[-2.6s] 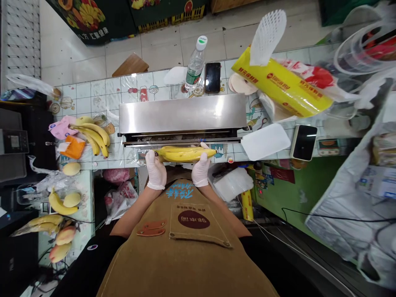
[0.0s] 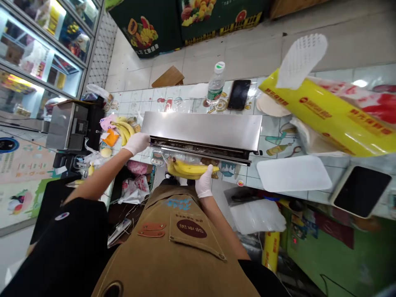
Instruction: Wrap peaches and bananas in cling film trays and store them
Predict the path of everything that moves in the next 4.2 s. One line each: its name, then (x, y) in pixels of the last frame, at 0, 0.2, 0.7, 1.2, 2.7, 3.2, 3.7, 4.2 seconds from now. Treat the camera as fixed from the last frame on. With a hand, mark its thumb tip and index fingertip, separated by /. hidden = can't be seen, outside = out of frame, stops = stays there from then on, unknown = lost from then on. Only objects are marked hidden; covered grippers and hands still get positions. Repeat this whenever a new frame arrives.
film-wrapped banana bunch: hidden (185, 174) (112, 229) (79, 290) outside outside outside outside
left hand: (152, 146)/(148, 145) (155, 164)/(156, 165) (92, 257)/(95, 237) outside outside outside outside outside

